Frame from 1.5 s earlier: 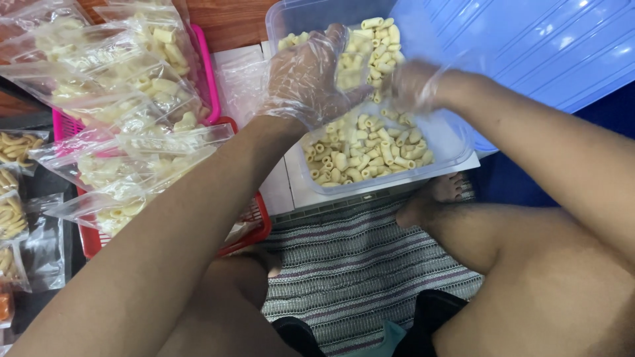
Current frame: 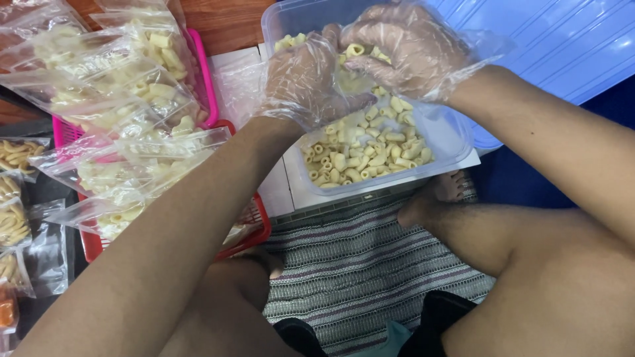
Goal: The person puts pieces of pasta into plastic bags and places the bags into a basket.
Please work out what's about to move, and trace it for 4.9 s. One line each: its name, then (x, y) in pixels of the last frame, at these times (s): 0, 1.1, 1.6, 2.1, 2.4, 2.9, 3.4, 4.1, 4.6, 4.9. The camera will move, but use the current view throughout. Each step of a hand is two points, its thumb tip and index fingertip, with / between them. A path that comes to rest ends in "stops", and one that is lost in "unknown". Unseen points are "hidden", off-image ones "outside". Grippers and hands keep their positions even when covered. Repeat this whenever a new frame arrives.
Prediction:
clear plastic bag of pasta: (349, 97) (359, 56) (363, 58) (365, 62) (357, 61) (349, 74) (355, 86) stops
left hand: (374, 98)/(338, 50) (363, 44)/(343, 13) (349, 81)/(347, 69) (347, 73)/(346, 71) (341, 69)/(337, 67) (368, 86)/(351, 28) (381, 107)/(358, 33) (353, 97)/(346, 70) stops
right hand: (345, 59)/(340, 45) (362, 69)/(337, 48) (355, 67)/(343, 60) (360, 65)/(360, 66) (351, 66)/(349, 54) (344, 72)/(337, 52) (339, 101)/(340, 57) (397, 154)/(376, 136) (409, 145)/(391, 144) (414, 147)/(396, 139)

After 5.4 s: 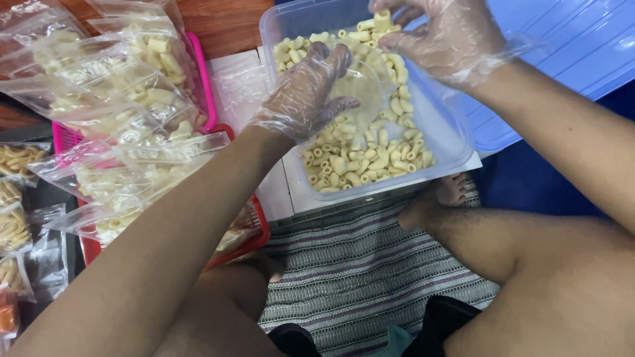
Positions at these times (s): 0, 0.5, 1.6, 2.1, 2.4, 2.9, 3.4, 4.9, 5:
clear plastic bag of pasta: (357, 97) (352, 102) (348, 88) (344, 85) (343, 85) (340, 79) (333, 77) (340, 95) (340, 104)
handful of macaroni: (384, 24) (385, 51) hidden hidden hidden hidden hidden hidden hidden
handful of macaroni: hidden hidden hidden hidden hidden hidden hidden (377, 16) (346, 49)
left hand: (355, 103)/(347, 70) (353, 102)/(347, 66) (338, 71)/(322, 68) (344, 81)/(321, 60) (338, 83)/(319, 59) (328, 78)/(317, 57) (295, 77)/(315, 62) (316, 63)/(306, 72) (318, 67)/(314, 82)
right hand: (382, 45)/(374, 15) (357, 61)/(355, 54) (336, 113)/(331, 98) (376, 164)/(368, 134) (373, 143)/(371, 138) (358, 153)/(354, 141) (358, 170)/(346, 148) (362, 26)/(357, 8) (342, 55)/(336, 44)

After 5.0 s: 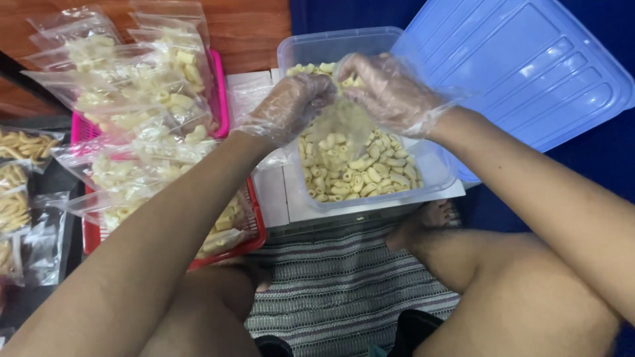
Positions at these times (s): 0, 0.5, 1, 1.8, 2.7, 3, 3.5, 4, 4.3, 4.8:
clear plastic bag of pasta: (342, 127) (336, 132) (340, 128) (348, 114) (346, 118) (345, 119) (350, 123) (343, 134) (342, 132) (338, 132)
handful of macaroni: (352, 81) (339, 82) (342, 88) hidden hidden hidden hidden hidden hidden hidden
handful of macaroni: hidden hidden hidden hidden hidden (384, 159) (384, 73) (361, 90) (361, 91) hidden
left hand: (326, 94)/(322, 106) (337, 89)/(334, 94) (328, 102)/(317, 105) (323, 83)/(318, 84) (335, 105)/(321, 104) (337, 95)/(324, 106) (332, 98)/(324, 105) (346, 99)/(331, 112) (346, 101)/(334, 113) (342, 97)/(328, 109)
right hand: (348, 86)/(343, 77) (335, 96)/(324, 77) (340, 135)/(320, 74) (336, 120)/(335, 103) (379, 183)/(371, 177) (377, 166)/(377, 167) (377, 81)/(373, 66) (355, 99)/(351, 76) (358, 99)/(357, 77) (350, 109)/(363, 61)

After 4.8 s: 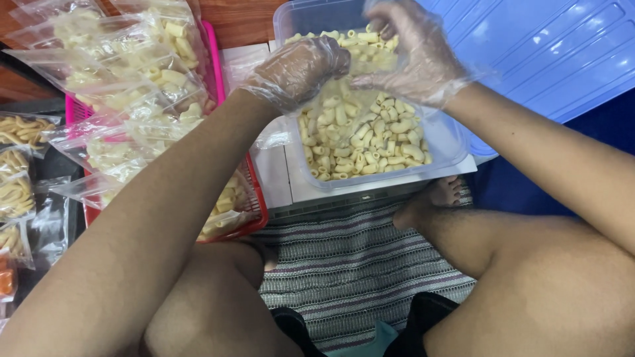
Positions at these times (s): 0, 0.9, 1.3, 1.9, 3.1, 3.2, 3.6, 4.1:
clear plastic bag of pasta: (339, 104) (353, 80) (348, 93) (350, 89) (345, 100) (344, 102) (340, 103) (339, 103)
handful of macaroni: hidden hidden hidden (392, 116) (363, 37) (364, 36) (374, 57) (387, 67)
left hand: (343, 65)/(328, 79) (330, 60)/(320, 47) (331, 66)/(327, 72) (331, 60)/(324, 70) (339, 61)/(336, 73) (339, 63)/(334, 76) (331, 69)/(325, 72) (331, 63)/(322, 74)
right hand: (352, 78)/(366, 23) (356, 108)/(347, 73) (402, 153)/(384, 135) (394, 121)/(386, 117) (346, 37)/(352, 34) (344, 35)/(351, 32) (342, 48)/(353, 50) (348, 65)/(359, 59)

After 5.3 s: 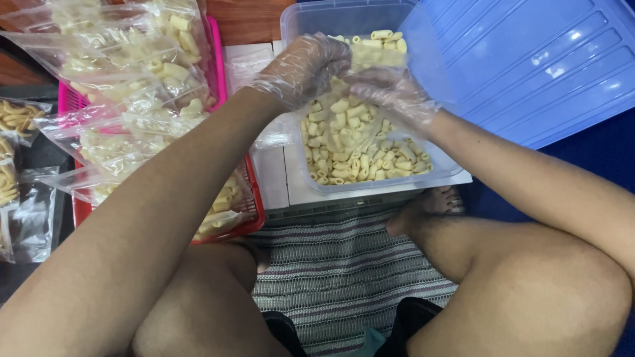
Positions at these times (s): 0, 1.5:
left hand: (346, 63)/(337, 66) (360, 59)/(344, 66)
right hand: (356, 92)/(345, 84) (341, 132)/(356, 69)

